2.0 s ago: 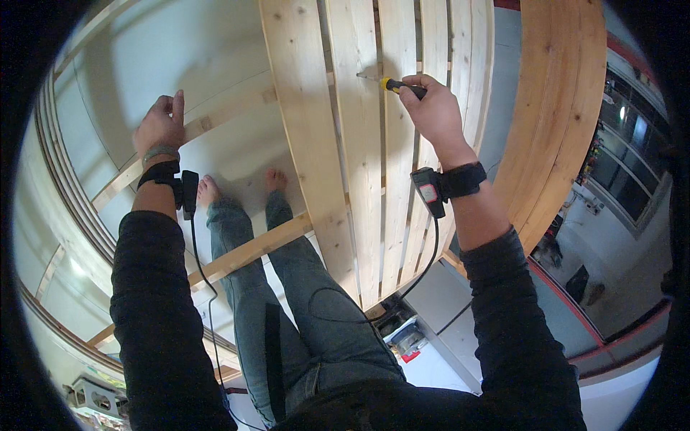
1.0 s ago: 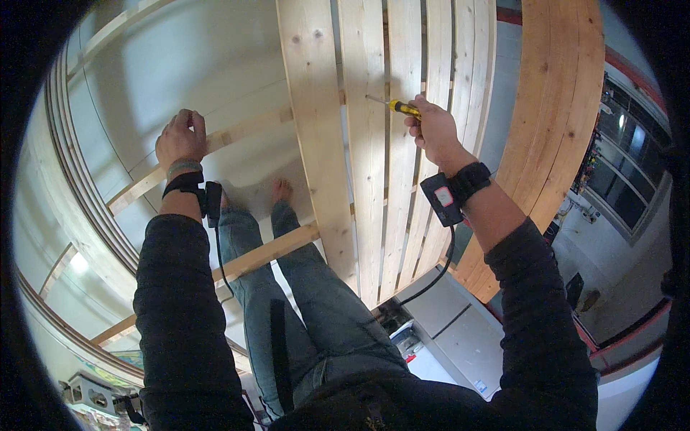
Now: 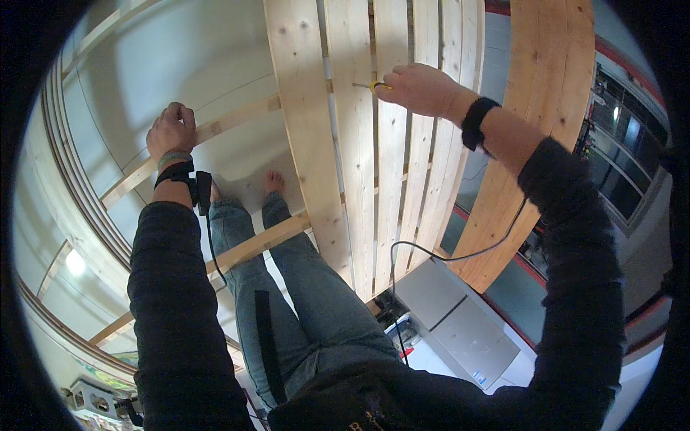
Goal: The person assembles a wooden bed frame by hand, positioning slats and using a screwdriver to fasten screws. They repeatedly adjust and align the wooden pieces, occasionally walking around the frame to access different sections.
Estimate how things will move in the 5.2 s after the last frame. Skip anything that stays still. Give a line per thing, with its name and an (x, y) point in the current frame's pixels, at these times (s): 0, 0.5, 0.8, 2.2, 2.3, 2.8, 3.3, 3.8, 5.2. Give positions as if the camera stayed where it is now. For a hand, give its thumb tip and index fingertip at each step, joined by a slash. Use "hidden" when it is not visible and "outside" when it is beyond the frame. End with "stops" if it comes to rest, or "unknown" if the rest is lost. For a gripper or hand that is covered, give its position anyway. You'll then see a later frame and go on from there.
left hand: (184, 107)/(181, 114) (185, 107)/(181, 112) (184, 107)/(181, 113) (187, 106)/(183, 112) (187, 107)/(183, 114) (187, 107)/(183, 113) (186, 106)/(182, 113) (186, 105)/(182, 111) (376, 84)/(374, 70)
right hand: (389, 97)/(385, 85) (393, 91)/(392, 92) (380, 79)/(388, 63) (393, 96)/(392, 93) (397, 99)/(392, 90) (398, 90)/(397, 96) (400, 81)/(397, 96) (379, 79)/(386, 70) (398, 91)/(400, 82)

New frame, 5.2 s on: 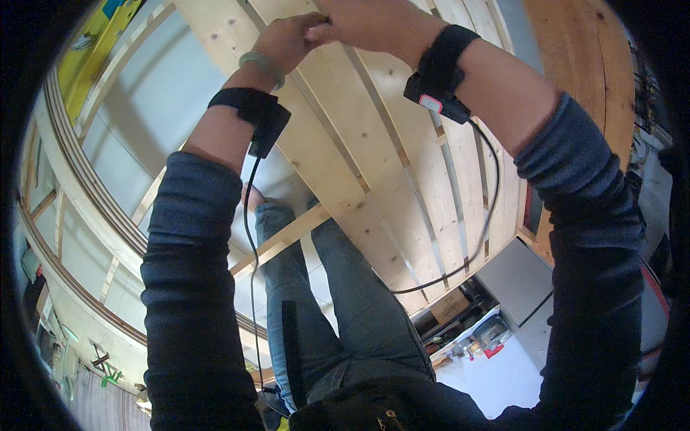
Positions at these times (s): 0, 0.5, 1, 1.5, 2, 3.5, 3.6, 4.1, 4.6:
yellow and black screwdriver: hidden hidden (319, 34) (321, 22) hidden (332, 22) (326, 33) (347, 35) (369, 37)
left hand: (328, 35)/(323, 23) (325, 36)/(316, 16) (335, 33)/(325, 22) (333, 35)/(323, 19) (319, 32)/(315, 18) (331, 31)/(327, 13) (332, 33)/(328, 15) (319, 40)/(325, 19) (310, 45)/(313, 40)
right hand: (334, 27)/(335, 18) (338, 29)/(330, 15) (327, 26)/(332, 12) (325, 30)/(317, 13) (316, 27)/(315, 10) (341, 26)/(338, 7) (333, 30)/(331, 9) (328, 24)/(326, 19) (394, 48)/(391, 39)

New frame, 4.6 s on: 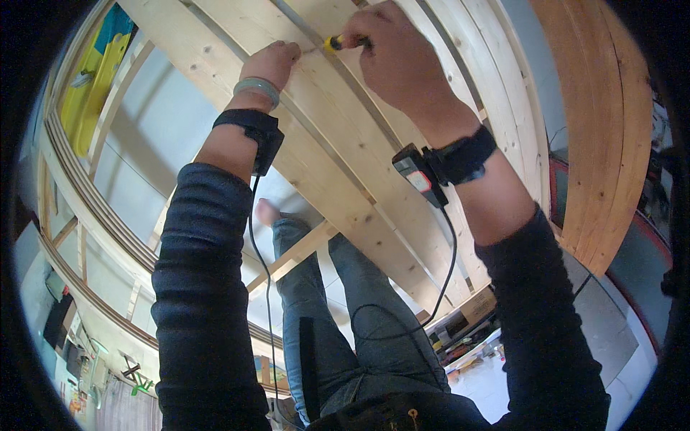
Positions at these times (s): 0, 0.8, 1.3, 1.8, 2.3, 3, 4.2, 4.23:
yellow and black screwdriver: (335, 43) (416, 183) (396, 170) (416, 195) (378, 191) (360, 194) (403, 160) (405, 161)
pale wooden slat: (221, 86) (221, 86) (221, 86) (250, 95) (240, 109) (236, 115) hidden hidden
pale wooden slat: (295, 45) (295, 45) (291, 61) (288, 64) (251, 98) (248, 102) (269, 102) (267, 100)
left hand: (292, 59)/(296, 53) (245, 201)/(244, 195) (310, 151)/(305, 152) (321, 142)/(320, 152) (288, 154)/(290, 162) (289, 157)/(273, 175) (358, 178)/(350, 171) (359, 182)/(351, 173)
right hand: (366, 50)/(361, 40) (409, 184)/(413, 175) (386, 175)/(396, 174) (401, 204)/(406, 194) (365, 201)/(371, 188) (353, 200)/(362, 195) (388, 167)/(392, 163) (391, 168)/(394, 163)

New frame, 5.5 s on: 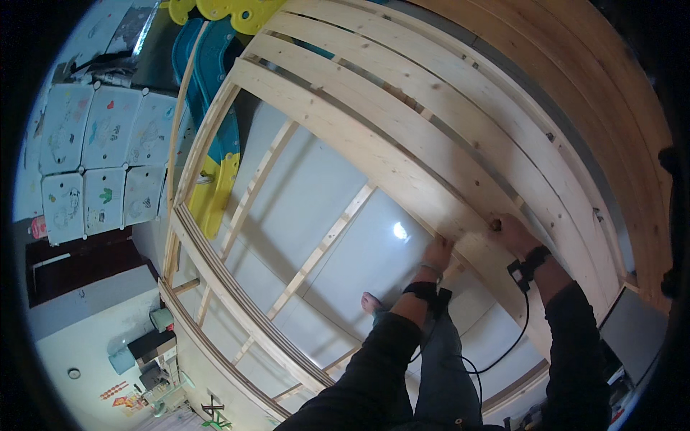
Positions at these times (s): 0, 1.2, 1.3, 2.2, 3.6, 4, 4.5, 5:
yellow and black screwdriver: (496, 225) (473, 222) (474, 226) (514, 188) (507, 190) (540, 221) hidden hidden
pale wooden slat: (386, 167) (383, 169) (383, 170) (412, 131) (408, 132) (417, 127) stops
pale wooden slat: (379, 180) (386, 181) (388, 183) (428, 143) hidden hidden hidden hidden
left hand: (454, 237)/(446, 239) (424, 206)/(420, 220) (422, 209)/(421, 219) (451, 168)/(449, 178) (453, 174)/(440, 193) (438, 209)/(435, 217) (308, 375)/(304, 375) (308, 381)/(304, 382)
right hand: (490, 235)/(494, 227) (465, 231)/(475, 231) (466, 233)/(476, 232) (507, 200)/(514, 199) (501, 199)/(509, 197) (530, 218)/(535, 217) (470, 417)/(476, 417) outside

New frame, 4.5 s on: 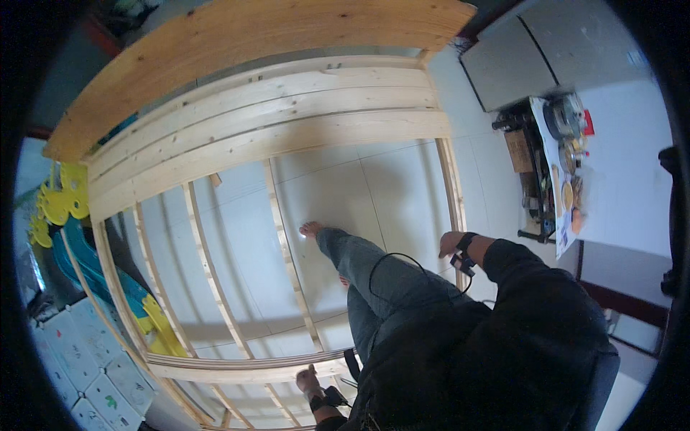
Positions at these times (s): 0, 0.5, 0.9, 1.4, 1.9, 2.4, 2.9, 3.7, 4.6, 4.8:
yellow and black screwdriver: hidden hidden hidden hidden (526, 302) (539, 300) (547, 207) hidden hidden hidden
left hand: (313, 367)/(313, 371) (315, 370)/(317, 375) (294, 295)/(289, 303) (353, 133)/(345, 133) (535, 153)/(532, 154) (533, 162)/(530, 162) (475, 74)/(475, 77) (502, 229)/(495, 234) (449, 157)/(444, 162) (436, 145)/(432, 149)
right hand: (440, 258)/(447, 253) (472, 253)/(476, 259) (506, 275)/(501, 278) (521, 259)/(513, 260) (527, 292)/(522, 295) (539, 293)/(534, 297) (554, 205)/(546, 209) (537, 150)/(537, 153) (419, 100)/(420, 101) (393, 97)/(386, 89)

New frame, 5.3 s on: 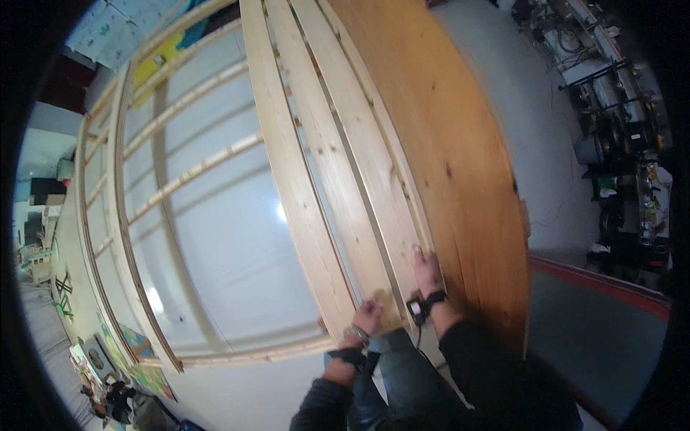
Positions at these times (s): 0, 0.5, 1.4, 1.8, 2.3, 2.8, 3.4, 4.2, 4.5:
pale wooden slat: (293, 52) (293, 52) (293, 52) (295, 54) (309, 55) (307, 49) (150, 139) (100, 203) (98, 202)
pale wooden slat: (325, 45) (287, 40) (233, 76) (236, 80) (260, 61) stops
left hand: (382, 303)/(380, 304) (370, 312)/(376, 322) (337, 311)/(346, 318) (335, 309)/(345, 317) (345, 318)/(325, 318) (317, 359)/(303, 349) outside outside outside
right hand: (415, 248)/(414, 255) (389, 269)/(391, 284) (357, 269)/(360, 279) (372, 266)/(386, 266) (415, 253)/(413, 265) (435, 297)/(434, 297) (193, 358)/(225, 348) (134, 346)/(150, 346) (130, 339)/(142, 339)

